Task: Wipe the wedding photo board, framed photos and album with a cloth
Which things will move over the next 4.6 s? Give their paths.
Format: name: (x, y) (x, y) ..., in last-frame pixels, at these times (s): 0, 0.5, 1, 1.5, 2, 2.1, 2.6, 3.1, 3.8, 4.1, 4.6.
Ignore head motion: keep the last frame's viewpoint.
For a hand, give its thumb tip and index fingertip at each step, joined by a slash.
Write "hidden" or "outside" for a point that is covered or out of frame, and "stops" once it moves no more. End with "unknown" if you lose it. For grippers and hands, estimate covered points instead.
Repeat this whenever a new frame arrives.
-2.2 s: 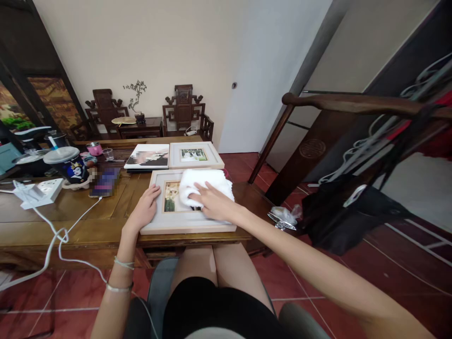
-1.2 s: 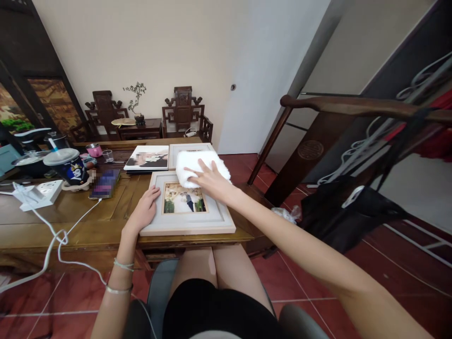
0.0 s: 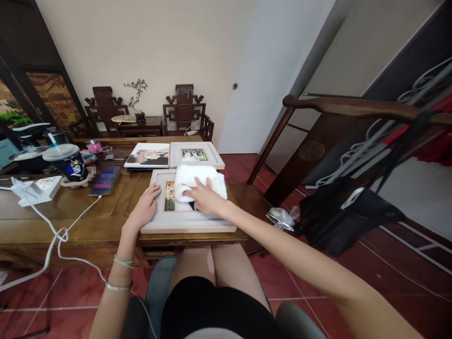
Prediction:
white fluffy cloth: (199, 184) (198, 196) (196, 192) (189, 184) (185, 205) (195, 209) (188, 211) (239, 200) (175, 171) (195, 170) (232, 197)
left hand: (155, 199)/(163, 190) (154, 200)/(163, 189) (155, 200)/(164, 189) (158, 194)/(162, 187) (160, 190)/(161, 182) (163, 194)/(162, 185) (158, 197)/(164, 190) (158, 198)/(163, 190) (158, 197)/(163, 190) (155, 199)/(164, 190) (155, 200)/(164, 189)
right hand: (202, 199)/(182, 195) (206, 211)/(179, 207) (199, 207)/(177, 204) (191, 200)/(170, 192) (188, 220)/(166, 222) (200, 224)/(177, 226) (192, 229)/(170, 231) (236, 214)/(218, 211) (170, 183)/(160, 180) (186, 183)/(182, 180) (235, 207)/(215, 213)

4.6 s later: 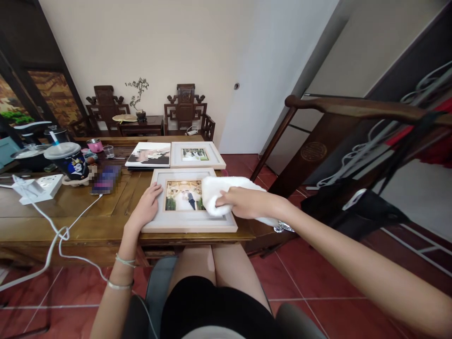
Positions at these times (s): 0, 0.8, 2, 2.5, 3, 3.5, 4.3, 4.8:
white fluffy cloth: (233, 197) (223, 188) (221, 193) (219, 195) (209, 180) (216, 211) (204, 194) (201, 188)
right hand: (237, 207)/(216, 213) (229, 201)/(207, 199) (222, 205)/(202, 201) (222, 211)/(202, 208) (207, 197)/(192, 188) (220, 226)/(199, 229) (205, 209)/(185, 206) (203, 205)/(183, 199)

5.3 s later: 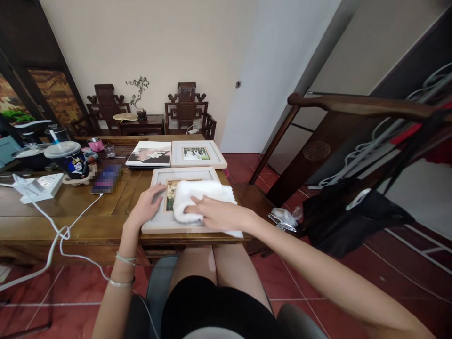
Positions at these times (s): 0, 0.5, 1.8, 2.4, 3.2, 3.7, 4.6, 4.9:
white fluffy cloth: (205, 202) (201, 180) (195, 198) (182, 175) (189, 212) (219, 211) (232, 193) (222, 177)
left hand: (162, 197)/(167, 188) (162, 196)/(167, 187) (164, 196)/(169, 189) (161, 188)/(162, 175) (162, 193)/(167, 186) stops
right hand: (208, 216)/(184, 215) (199, 196)/(183, 189) (199, 211)/(176, 212) (177, 189)/(163, 185) (192, 229)/(169, 233) (226, 226)/(205, 233) (237, 207)/(216, 207) (223, 190)/(205, 188)

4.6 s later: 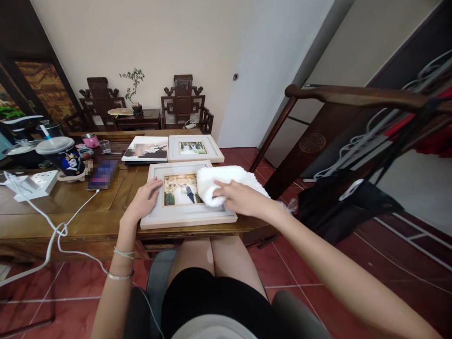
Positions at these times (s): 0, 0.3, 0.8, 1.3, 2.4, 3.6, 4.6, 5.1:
white fluffy cloth: (229, 186) (219, 171) (231, 200) (191, 158) (223, 187) (212, 167) (211, 166) (220, 207)
right hand: (233, 200)/(213, 201) (220, 184)/(203, 182) (242, 217)/(216, 220) (189, 174)/(175, 169) (225, 201)/(204, 198) (208, 182)/(196, 174) (205, 180)/(194, 172) (227, 229)/(201, 222)

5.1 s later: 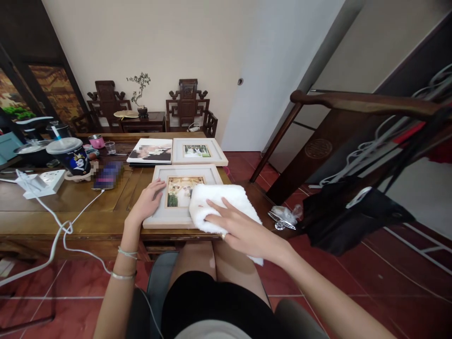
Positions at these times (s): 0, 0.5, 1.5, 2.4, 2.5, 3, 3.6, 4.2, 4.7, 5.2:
white fluffy cloth: (223, 210) (214, 172) (213, 170) (201, 169) (200, 174) (184, 185) (202, 196) (199, 163) (197, 205) (184, 176)
left hand: (162, 193)/(169, 185) (162, 193)/(169, 185) (162, 193)/(169, 185) (162, 194)/(170, 185) (162, 193)/(170, 185) (162, 194)/(171, 185) (161, 193)/(169, 185) (161, 193)/(169, 185) (162, 193)/(170, 185) (165, 187)/(164, 172)
right hand: (231, 232)/(205, 225) (210, 185)/(197, 178) (209, 183)/(197, 175) (203, 185)/(184, 178) (202, 188)/(182, 183) (211, 200)/(182, 193) (213, 210)/(185, 212) (202, 180)/(183, 173) (212, 217)/(182, 224) (185, 191)/(165, 186)

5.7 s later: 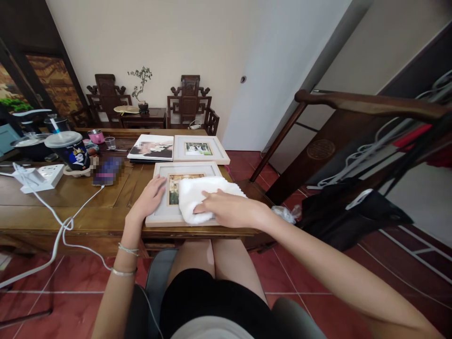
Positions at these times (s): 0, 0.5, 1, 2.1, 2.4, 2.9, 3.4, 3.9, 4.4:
white fluffy cloth: (210, 199) (204, 202) (233, 183) (206, 165) (193, 167) (228, 188) (216, 173) (226, 206) (214, 171)
right hand: (218, 212)/(194, 219) (212, 220)/(186, 221) (234, 199)/(214, 193) (202, 180)/(187, 172) (193, 181)/(177, 176) (236, 203)/(211, 203) (218, 189)/(199, 181) (236, 225)/(208, 226) (217, 187)/(197, 178)

